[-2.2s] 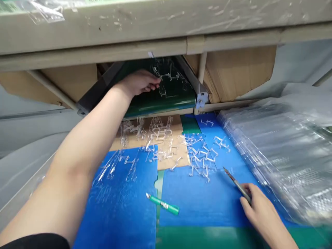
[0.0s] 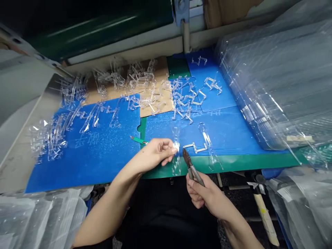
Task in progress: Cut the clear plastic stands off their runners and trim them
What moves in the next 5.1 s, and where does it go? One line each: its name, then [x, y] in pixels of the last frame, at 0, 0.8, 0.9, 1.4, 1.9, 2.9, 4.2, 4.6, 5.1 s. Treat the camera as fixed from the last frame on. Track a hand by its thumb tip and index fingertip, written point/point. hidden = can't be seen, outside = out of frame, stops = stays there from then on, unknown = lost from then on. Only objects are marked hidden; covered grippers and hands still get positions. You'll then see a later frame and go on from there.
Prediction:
grey-handled cutting pliers: [192, 169] [211, 196] [214, 202] [213, 184] [199, 185] [198, 179] [224, 118] stops
green utility knife: [139, 140] [139, 140] [139, 140] [139, 140] [139, 140] [139, 140] [109, 165] [106, 182] [110, 187]
clear plastic stand: [176, 149] [170, 136] stops
clear plastic stand: [209, 145] [215, 146] [216, 148] [206, 137] [188, 156] [188, 156] [80, 180] [88, 182] [87, 187]
clear plastic runner: [196, 148] [200, 149] [200, 149] [228, 140] [211, 158] [210, 156] hidden hidden hidden
left hand: [183, 149]/[171, 153] [190, 138]/[183, 137] [205, 146]/[207, 141] [218, 142]/[200, 145] [195, 163]/[185, 163] [197, 159]/[185, 160] [74, 185]/[83, 178] [87, 182]/[89, 182] [87, 188]/[87, 189]
right hand: [185, 179]/[190, 186] [207, 210]/[206, 217] [209, 219]/[208, 224] [205, 194]/[201, 194] [192, 196]/[191, 196] [191, 187]/[192, 193] [102, 169]/[100, 163] [102, 187]/[98, 179] [104, 189]/[104, 182]

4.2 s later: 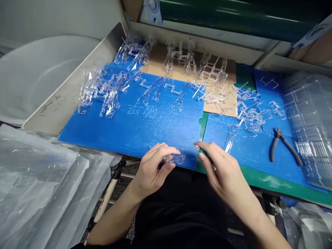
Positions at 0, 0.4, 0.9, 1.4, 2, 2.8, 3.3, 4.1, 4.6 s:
green utility knife: [202, 153] [201, 169] [208, 176] [225, 182] [232, 195] [242, 177] [300, 211] [292, 224] [278, 208]
clear plastic stand: [170, 157] [175, 162] [179, 167] [189, 176] [202, 183] [205, 188] [209, 175] [232, 196] [220, 186]
left hand: [174, 161]/[179, 156] [180, 162]/[186, 163] [185, 169]/[191, 171] [193, 177]/[194, 187] [204, 182]/[199, 193] [205, 181]/[205, 195] [181, 148]/[188, 163] [235, 200]/[238, 202] [226, 190]/[236, 190]
right hand: [200, 155]/[194, 147] [202, 174]/[193, 163] [207, 177]/[197, 167] [216, 185]/[205, 169] [228, 199]/[213, 180] [230, 183]/[220, 169] [241, 190]/[240, 185] [244, 205]/[245, 207] [254, 205]/[247, 195]

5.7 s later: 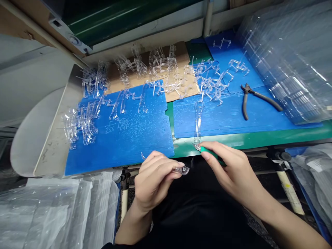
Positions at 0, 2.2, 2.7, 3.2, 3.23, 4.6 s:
green utility knife: [209, 153] hidden hidden [250, 157] [246, 157] [207, 165]
clear plastic stand: [198, 123] hidden hidden [174, 150] [174, 150] [175, 157]

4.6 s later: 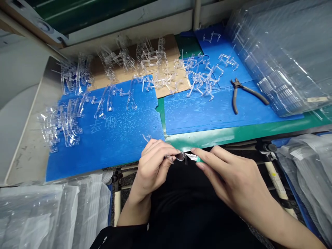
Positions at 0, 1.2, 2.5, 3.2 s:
green utility knife: [198, 159] [192, 173] [203, 169] [191, 174]
clear plastic stand: [168, 154] [180, 172] [172, 166] [175, 174]
left hand: [174, 157]/[180, 157] [181, 172]/[185, 179] [174, 165]/[182, 170] [175, 174]/[181, 182]
right hand: [201, 161]/[193, 151] [198, 177]/[185, 172] [205, 174]/[193, 170] [197, 179]/[185, 178]

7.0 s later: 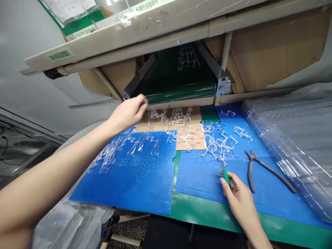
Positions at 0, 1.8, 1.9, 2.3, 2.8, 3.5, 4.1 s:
grey-handled cutting pliers: [260, 168] [260, 174] [256, 178] [176, 240] [171, 229] [169, 217] [188, 223]
green utility knife: [226, 176] [209, 167] stops
clear plastic stand: [181, 58] [139, 187] [135, 186] [141, 197] [145, 201] [153, 199] [155, 175]
clear plastic stand: [196, 57] [174, 180] [171, 175] [182, 185] [187, 193] [195, 190] [197, 176]
clear plastic runner: [188, 55] [159, 184] [156, 180] [165, 189] [169, 198] [177, 189] [185, 178]
left hand: [142, 105]/[143, 106] [152, 168]/[161, 171] [148, 166]/[161, 169] [149, 176]/[165, 179] [151, 184]/[168, 191] [161, 177]/[175, 180] [160, 163]/[153, 163]
right hand: [220, 179]/[219, 176] [253, 175]/[260, 173] [249, 187]/[250, 185] outside [166, 244]/[168, 246] [164, 229]/[168, 237] [181, 237]/[186, 245]

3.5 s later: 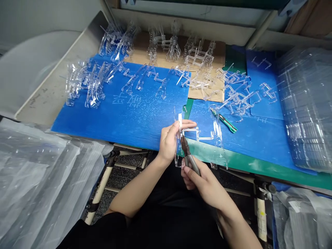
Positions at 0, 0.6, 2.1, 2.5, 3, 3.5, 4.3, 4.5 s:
grey-handled cutting pliers: [189, 156] [208, 162] [195, 169] [197, 169] [201, 167] [239, 121] [270, 128] [270, 128]
green utility knife: [224, 120] [224, 120] [224, 120] [224, 120] [224, 120] [224, 120] [216, 113] [215, 114]
clear plastic stand: [178, 138] [169, 118] [165, 113] stops
clear plastic stand: [219, 137] [217, 126] [187, 142] [190, 145] [194, 145] [219, 108] [182, 144] [178, 150]
clear plastic runner: [198, 134] [202, 125] [206, 143] [209, 147] [213, 147] hidden hidden hidden
left hand: [179, 120]/[196, 125] [169, 108]/[160, 107] [195, 141]/[182, 144] [195, 142]/[185, 147] [201, 142]/[188, 146] [223, 100]/[213, 106] [182, 128]/[188, 118] [178, 129]/[185, 119]
right hand: [183, 164]/[184, 170] [198, 170]/[197, 175] [188, 176]/[186, 177] [190, 175]/[188, 177] [193, 174]/[193, 180] [223, 132]/[225, 136] [219, 119]/[221, 113] [220, 119]/[217, 116]

